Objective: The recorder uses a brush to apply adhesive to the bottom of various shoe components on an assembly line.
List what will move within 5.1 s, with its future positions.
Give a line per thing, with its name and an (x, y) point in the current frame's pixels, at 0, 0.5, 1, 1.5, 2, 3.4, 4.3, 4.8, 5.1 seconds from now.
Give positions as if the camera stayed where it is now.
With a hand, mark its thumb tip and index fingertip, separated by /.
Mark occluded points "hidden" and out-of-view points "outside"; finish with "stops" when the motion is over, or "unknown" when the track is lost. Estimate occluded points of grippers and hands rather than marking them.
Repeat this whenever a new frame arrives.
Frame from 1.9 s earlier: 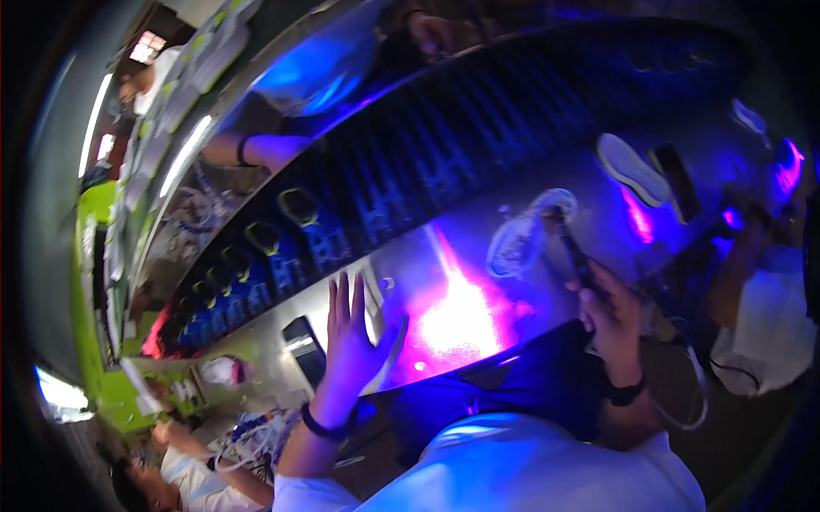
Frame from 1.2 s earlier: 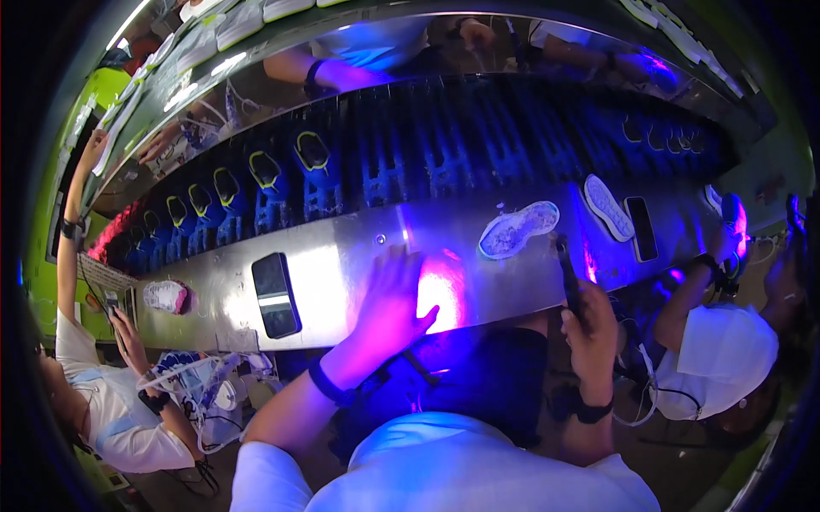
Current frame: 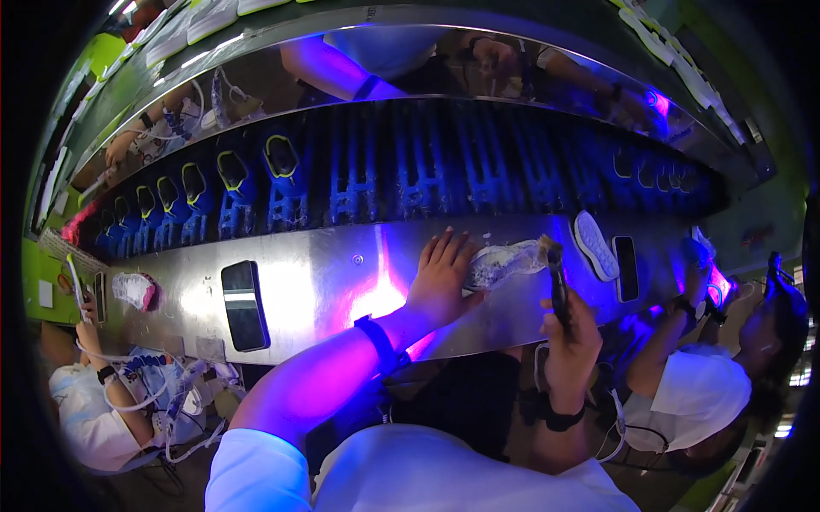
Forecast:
black adhesive brush with feed tube: (557, 282) (563, 288) (533, 294) (536, 326) stops
left hand: (484, 291)/(479, 244) (484, 285)/(477, 241) (356, 301)/(349, 291) (360, 305)/(344, 282) (365, 309)/(351, 288) (418, 417)/(415, 393) (461, 470)/(468, 466) (479, 471)/(479, 464) (479, 465)/(482, 457)
right hand: (551, 315)/(564, 286) (549, 322)/(561, 294) (537, 317)/(546, 288) (510, 412)/(518, 399) (498, 361)/(503, 346) (510, 456)/(510, 438) (501, 474)/(503, 455) (481, 473)/(488, 467) (513, 467)/(512, 460)

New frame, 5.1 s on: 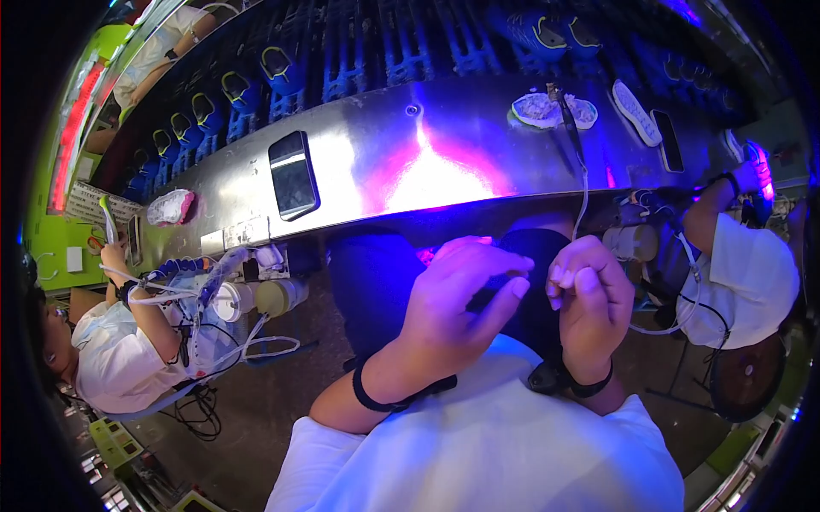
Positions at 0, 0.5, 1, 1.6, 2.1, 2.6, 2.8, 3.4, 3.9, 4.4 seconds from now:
left hand: (522, 284)/(524, 267) (514, 283)/(512, 261) (510, 278)/(512, 265) (489, 287)/(484, 281) (487, 282)/(482, 280) (518, 282)/(518, 272) (520, 279)/(521, 267) (521, 288)/(527, 277) (514, 286)/(519, 276) (492, 283)/(485, 277)
right hand: (567, 277)/(563, 271) (588, 264)/(548, 255) (568, 278)/(524, 271) (567, 293)/(515, 278) (588, 259)/(577, 282) (596, 262)/(580, 278) (600, 263)/(574, 271) (599, 267)/(562, 263) (597, 289)/(553, 269) (527, 338)/(519, 281)

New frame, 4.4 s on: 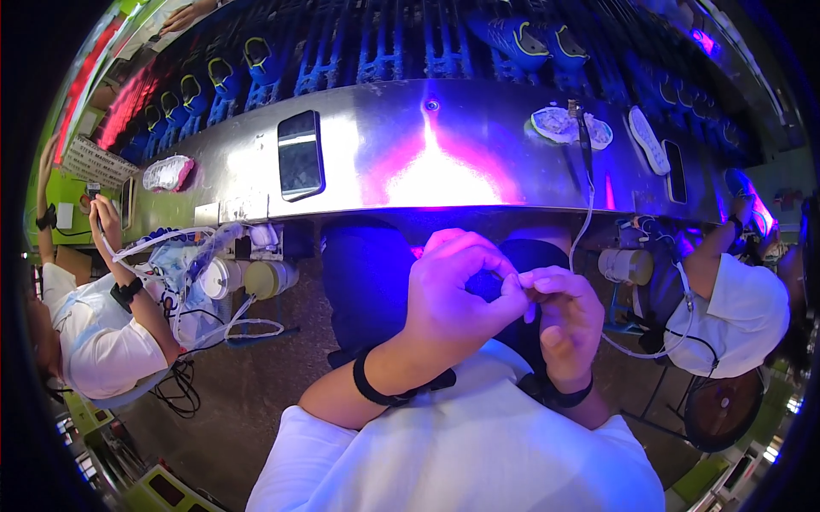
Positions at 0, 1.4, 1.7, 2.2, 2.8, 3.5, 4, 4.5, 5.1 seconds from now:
left hand: (511, 281)/(506, 274) (524, 285)/(515, 275) (529, 282)/(519, 274) (534, 283)/(531, 281) (579, 308)/(586, 291) (567, 296)/(574, 281) (437, 154)/(415, 126) (442, 138)/(407, 107) (443, 132)/(407, 97)
right hand: (546, 339)/(539, 282) (586, 319)/(552, 264) (600, 323)/(559, 266) (610, 311)/(613, 283) (623, 308)/(615, 290) (615, 306)/(609, 294) (636, 298)/(634, 294) (629, 260)/(610, 253) (664, 319)/(664, 292)

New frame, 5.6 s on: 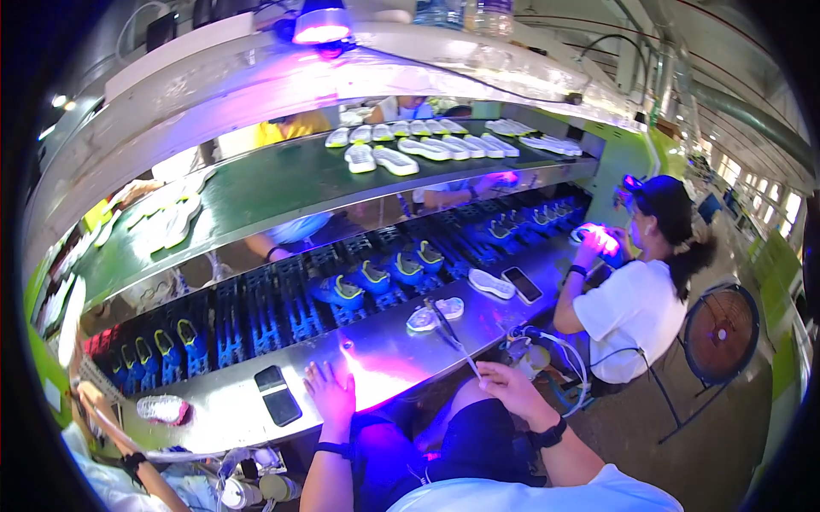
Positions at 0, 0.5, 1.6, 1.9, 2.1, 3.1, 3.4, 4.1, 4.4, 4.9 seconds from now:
black adhesive brush with feed tube: (445, 325) (449, 322) (484, 314) (475, 335) (480, 353) (479, 315) (492, 329) (473, 343) (455, 365) (402, 385)
blue shoe upper with yellow-green collar: (341, 293) (341, 293) (341, 293) (341, 293) (341, 293) (319, 287) (299, 316) stops
blue shoe upper with yellow-green collar: (373, 278) (373, 278) (373, 278) (373, 278) (373, 278) (373, 278) (368, 268) (400, 383) (377, 386) (374, 410)
left hand: (352, 377)/(326, 364) (359, 374)/(332, 361) (365, 372)/(338, 357) (363, 372)/(344, 339) (346, 341)/(333, 315) (356, 289)/(341, 255) (385, 284)/(359, 254) (403, 388)/(406, 366) (396, 398)/(372, 365) (388, 430)/(377, 408)
right hand: (484, 383)/(481, 366) (456, 341)/(457, 319) (493, 326)/(488, 308) (483, 346)/(479, 333) (483, 364)/(479, 356) (484, 321)/(481, 313) (495, 337)/(493, 330) (476, 352)/(472, 340) (457, 370)/(452, 357) (407, 390)/(405, 380)

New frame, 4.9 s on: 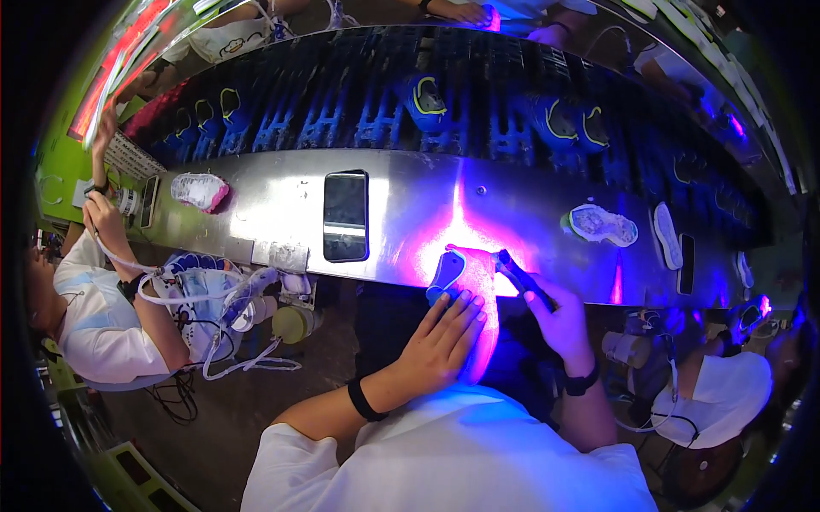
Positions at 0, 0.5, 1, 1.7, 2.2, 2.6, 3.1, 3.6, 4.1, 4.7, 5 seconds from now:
black adhesive brush with feed tube: (523, 279) (525, 332) (546, 330) (591, 347) (608, 302) (600, 287) (599, 294) (604, 303) (598, 315) (607, 347) (619, 340)
blue shoe upper with yellow-green collar: (471, 307) (472, 308) (486, 304) (538, 285) (542, 262) (535, 251) (525, 305) (533, 305) (532, 298) (521, 295) (526, 291)
left hand: (473, 347)/(480, 315) (466, 346)/(483, 314) (505, 347)/(509, 303) (576, 317)/(574, 265) (575, 290)/(565, 223) (531, 280)/(545, 210) (530, 358)/(540, 282) (558, 351)/(537, 291) (560, 327)/(546, 282) (557, 310)/(519, 268) (549, 294)/(529, 269)
right hand: (529, 299)/(533, 279) (526, 345)/(528, 324) (549, 347)/(545, 324) (588, 365)/(585, 342) (605, 326)/(612, 298) (592, 302)/(598, 279) (601, 317)/(603, 286) (604, 323)/(607, 298) (600, 336)/(598, 315) (607, 363)/(609, 339) (622, 355)/(624, 330)

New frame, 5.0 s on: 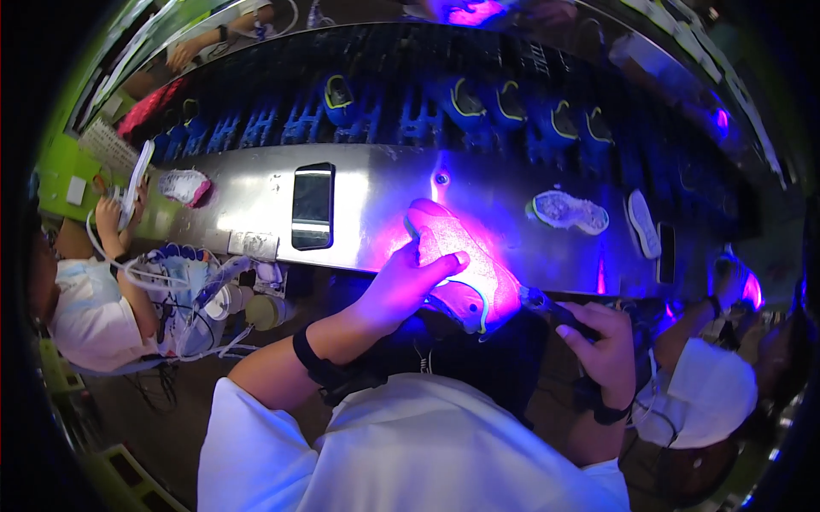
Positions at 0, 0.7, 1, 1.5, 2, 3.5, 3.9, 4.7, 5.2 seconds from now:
black adhesive brush with feed tube: (559, 315) (548, 282) (528, 291) (517, 276) (585, 273) (608, 267) (598, 262) (486, 266) (486, 277)
blue shoe upper with yellow-green collar: (463, 266) (473, 281) (459, 282) (458, 253) (375, 104) (347, 95) stops
blue shoe upper with yellow-green collar: (509, 105) (509, 105) (509, 105) (509, 105) (509, 105) (519, 155) (468, 260) (417, 276) (414, 269)
left hand: (464, 258)/(455, 239) (438, 262)/(489, 292) (426, 267)/(474, 302) (449, 274)/(458, 205) (398, 87)/(369, 88) (487, 213)/(508, 156) (476, 270)/(503, 243) (430, 326)/(438, 296) (424, 325)/(441, 294)
right hand: (564, 333)/(565, 304) (559, 303)/(559, 271) (526, 306)/(529, 278) (518, 296)/(528, 269) (575, 295)/(580, 270) (603, 287)/(607, 264) (592, 288)/(602, 254) (493, 281)/(492, 257) (494, 297)/(491, 273)

